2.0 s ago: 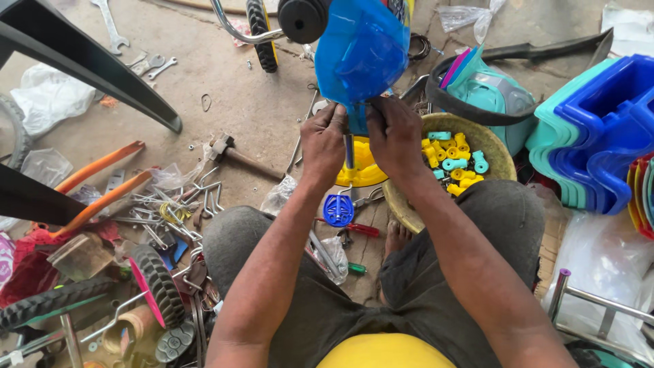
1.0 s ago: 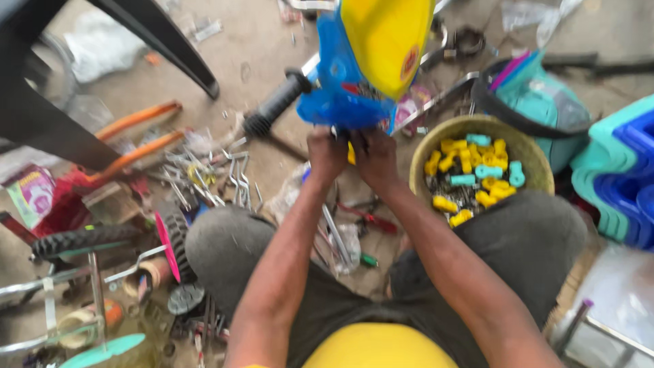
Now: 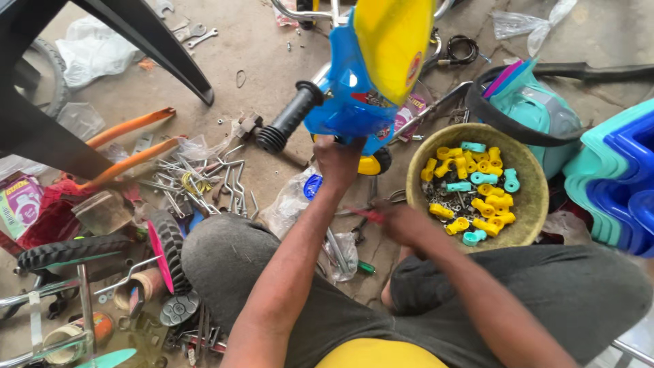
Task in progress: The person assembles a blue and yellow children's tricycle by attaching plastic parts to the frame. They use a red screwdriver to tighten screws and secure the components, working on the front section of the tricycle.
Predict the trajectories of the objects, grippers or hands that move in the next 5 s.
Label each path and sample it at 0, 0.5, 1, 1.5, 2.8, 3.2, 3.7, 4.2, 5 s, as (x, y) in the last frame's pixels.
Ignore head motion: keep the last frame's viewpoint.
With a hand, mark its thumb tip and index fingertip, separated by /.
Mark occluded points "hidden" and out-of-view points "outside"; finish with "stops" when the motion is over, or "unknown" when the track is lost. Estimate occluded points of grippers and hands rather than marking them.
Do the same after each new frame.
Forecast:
blue and yellow children's tricycle: (360, 87) (350, 84) (350, 84) (352, 86) (347, 86) (338, 79) (332, 78) (337, 79) (343, 79)
red screwdriver: (368, 215) (416, 189) (410, 186) (407, 183) (407, 190) (411, 188) (391, 192) (385, 189) (391, 189)
left hand: (365, 129)/(351, 126) (359, 127)/(339, 119) (355, 126)/(338, 117) (355, 128)/(339, 116) (351, 127)/(338, 119) (350, 123)/(338, 122) (333, 116)/(328, 112) (336, 117)/(325, 104) (338, 116)/(323, 102)
right hand: (387, 225)/(377, 203) (427, 213)/(432, 183) (417, 207)/(423, 178) (420, 203)/(420, 181) (410, 200)/(408, 182) (410, 199)/(412, 178) (386, 198)/(388, 178) (390, 198)/(395, 175) (400, 179)/(408, 164)

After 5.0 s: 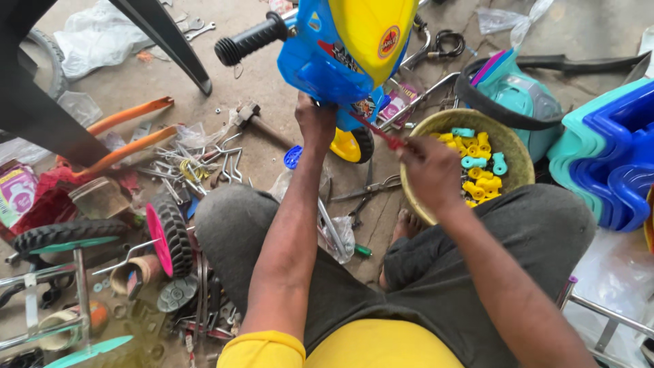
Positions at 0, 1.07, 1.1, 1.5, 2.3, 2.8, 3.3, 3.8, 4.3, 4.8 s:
red screwdriver: (389, 139) (393, 141) (392, 140) (391, 146) (386, 146) (380, 146) (390, 152) (395, 138) (393, 144) (397, 150)
left hand: (335, 96)/(320, 82) (331, 107)/(332, 97) (331, 109)/(331, 97) (334, 102)/(321, 87) (333, 103)/(323, 91) (332, 101)/(319, 90) (335, 102)/(319, 86) stops
right hand: (395, 148)/(403, 134) (402, 148)/(410, 137) (402, 149)/(410, 138) (398, 157)/(402, 142) (402, 154)/(405, 147) (391, 166)/(396, 143) (401, 151)/(397, 150) (409, 151)/(414, 139) (408, 162)/(406, 142) (411, 152)/(404, 158)

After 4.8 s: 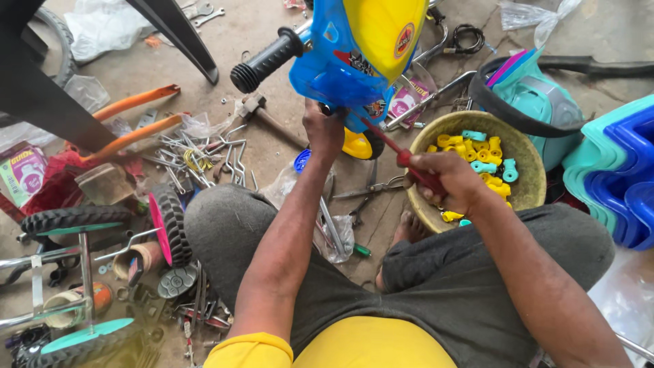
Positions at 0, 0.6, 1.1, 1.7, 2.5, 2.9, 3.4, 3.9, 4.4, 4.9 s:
blue and yellow children's tricycle: (349, 66) (353, 64) (365, 70) (375, 66) (461, 68) (485, 71) (506, 46) (525, 55) (526, 82) (521, 85)
red screwdriver: (401, 154) (406, 140) (410, 156) (340, 212) stops
left hand: (345, 102)/(328, 86) (348, 101)/(330, 88) (336, 116)/(330, 108) (366, 128)/(362, 133) (463, 130)/(465, 153) (504, 121)/(499, 147) (529, 90)/(517, 120) (552, 106)/(535, 128) (530, 132)/(517, 140) (530, 134)/(524, 140)
right hand: (415, 159)/(407, 164) (425, 152)/(429, 139) (420, 163)/(421, 160) (368, 115)/(369, 117) (497, 110)/(489, 115) (535, 102)/(529, 109) (590, 63)/(566, 77) (594, 98)/(596, 98) (591, 137)/(576, 138) (572, 135)/(577, 133)

